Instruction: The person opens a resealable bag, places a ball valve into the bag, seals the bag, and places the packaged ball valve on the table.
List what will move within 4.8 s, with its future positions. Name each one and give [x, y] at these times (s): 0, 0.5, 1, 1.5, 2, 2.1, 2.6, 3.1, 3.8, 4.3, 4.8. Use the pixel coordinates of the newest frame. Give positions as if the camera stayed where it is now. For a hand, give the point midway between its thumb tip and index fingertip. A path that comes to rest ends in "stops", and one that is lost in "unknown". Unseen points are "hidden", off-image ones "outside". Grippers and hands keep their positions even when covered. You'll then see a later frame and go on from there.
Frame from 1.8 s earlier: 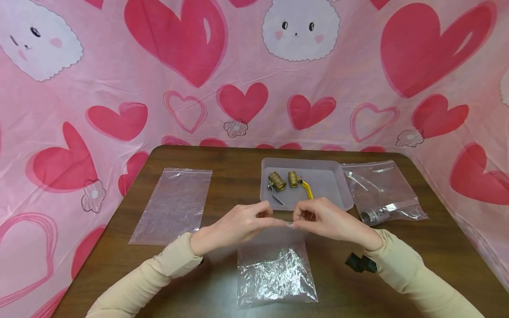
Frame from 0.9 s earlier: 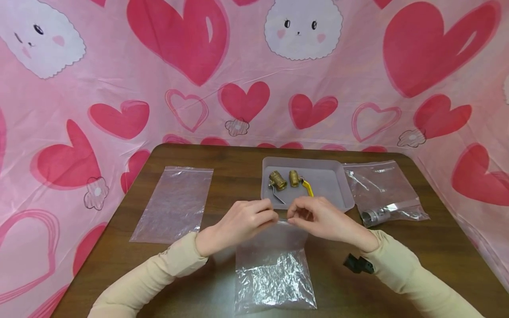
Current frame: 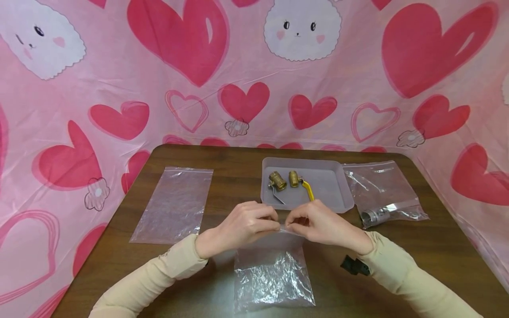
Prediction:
clear resealable plastic bag: [272, 264] [269, 264] [269, 264] [265, 265] [265, 259] [267, 257] [273, 256] [275, 251] [278, 248] [277, 247] [280, 242]
left hand: [281, 232] [274, 225] [276, 228] [276, 230] [273, 229] [272, 227] [270, 231] [268, 227] [265, 225] [266, 218] [270, 220]
right hand: [287, 230] [290, 225] [294, 221] [294, 226] [295, 231] [296, 232] [298, 225] [301, 221] [298, 227] [300, 226] [302, 214]

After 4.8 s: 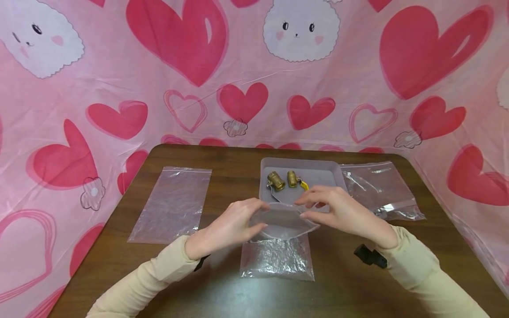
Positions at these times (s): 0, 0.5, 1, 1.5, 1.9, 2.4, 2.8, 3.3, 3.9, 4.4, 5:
brass ball valve with yellow handle: [297, 182] [297, 182] [297, 182] [297, 182] [297, 182] [297, 181] [297, 181] [295, 181] [294, 181] [296, 176] [296, 172]
right hand: [300, 214] [309, 189] [310, 179] [308, 179] [305, 185] [304, 185] [304, 185] [301, 187] [299, 186] [303, 181] [304, 179]

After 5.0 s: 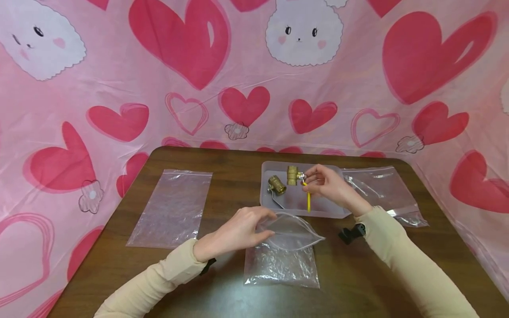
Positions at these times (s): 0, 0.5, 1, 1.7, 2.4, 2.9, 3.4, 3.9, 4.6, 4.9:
brass ball valve with yellow handle: [298, 178] [296, 183] [291, 200] [288, 218] [282, 228] [279, 239] [278, 242] [280, 242] [284, 241] [284, 238]
right hand: [305, 183] [304, 190] [301, 207] [297, 221] [297, 229] [291, 236] [286, 240] [288, 254] [320, 251] [323, 239]

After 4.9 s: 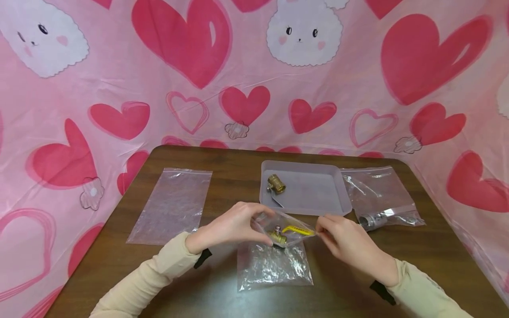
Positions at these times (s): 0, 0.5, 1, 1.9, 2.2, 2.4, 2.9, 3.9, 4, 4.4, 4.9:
clear resealable plastic bag: [276, 249] [278, 243] [275, 238] [282, 228] [283, 227] [284, 226] [282, 225] [281, 228] stops
brass ball valve with yellow handle: [283, 235] [283, 239] [278, 244] [284, 249] stops
left hand: [274, 232] [264, 216] [260, 201] [253, 197] [253, 195] [253, 194] [260, 195] [268, 200] [267, 200] [272, 202] [274, 205]
right hand: [322, 237] [325, 221] [322, 220] [331, 206] [333, 206] [334, 205] [332, 203] [318, 209] [316, 209] [316, 209] [311, 211]

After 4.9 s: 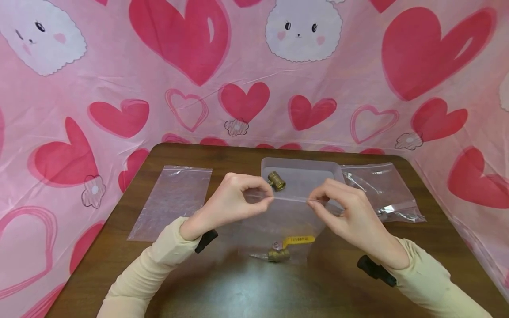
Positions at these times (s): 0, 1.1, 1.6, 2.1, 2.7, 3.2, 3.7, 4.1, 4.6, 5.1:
left hand: [272, 202] [282, 206] [284, 207] [276, 208] [266, 198] [265, 195] [266, 195] [268, 195] stops
right hand: [309, 208] [295, 209] [292, 209] [301, 211] [313, 208] [326, 203] [331, 206] [335, 206] [323, 212] [311, 225]

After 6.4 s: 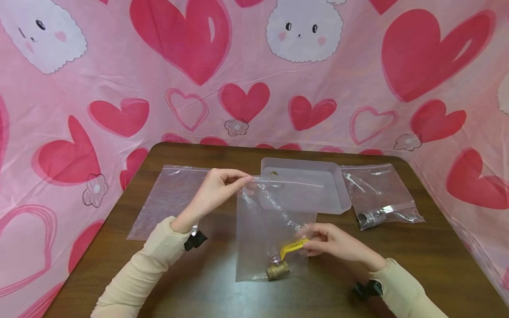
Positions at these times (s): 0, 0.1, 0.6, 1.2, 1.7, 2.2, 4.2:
clear resealable plastic bag: [276, 227] [278, 230] [285, 243] [297, 251] [314, 251] [347, 246] hidden
brass ball valve with yellow handle: [282, 261] [285, 265] [298, 280] [312, 288] [328, 288] [359, 283] hidden
left hand: [252, 182] [252, 184] [256, 199] [259, 206] [251, 206] stops
right hand: [302, 245] [304, 247] [316, 253] [329, 257] [348, 261] [384, 258] unknown

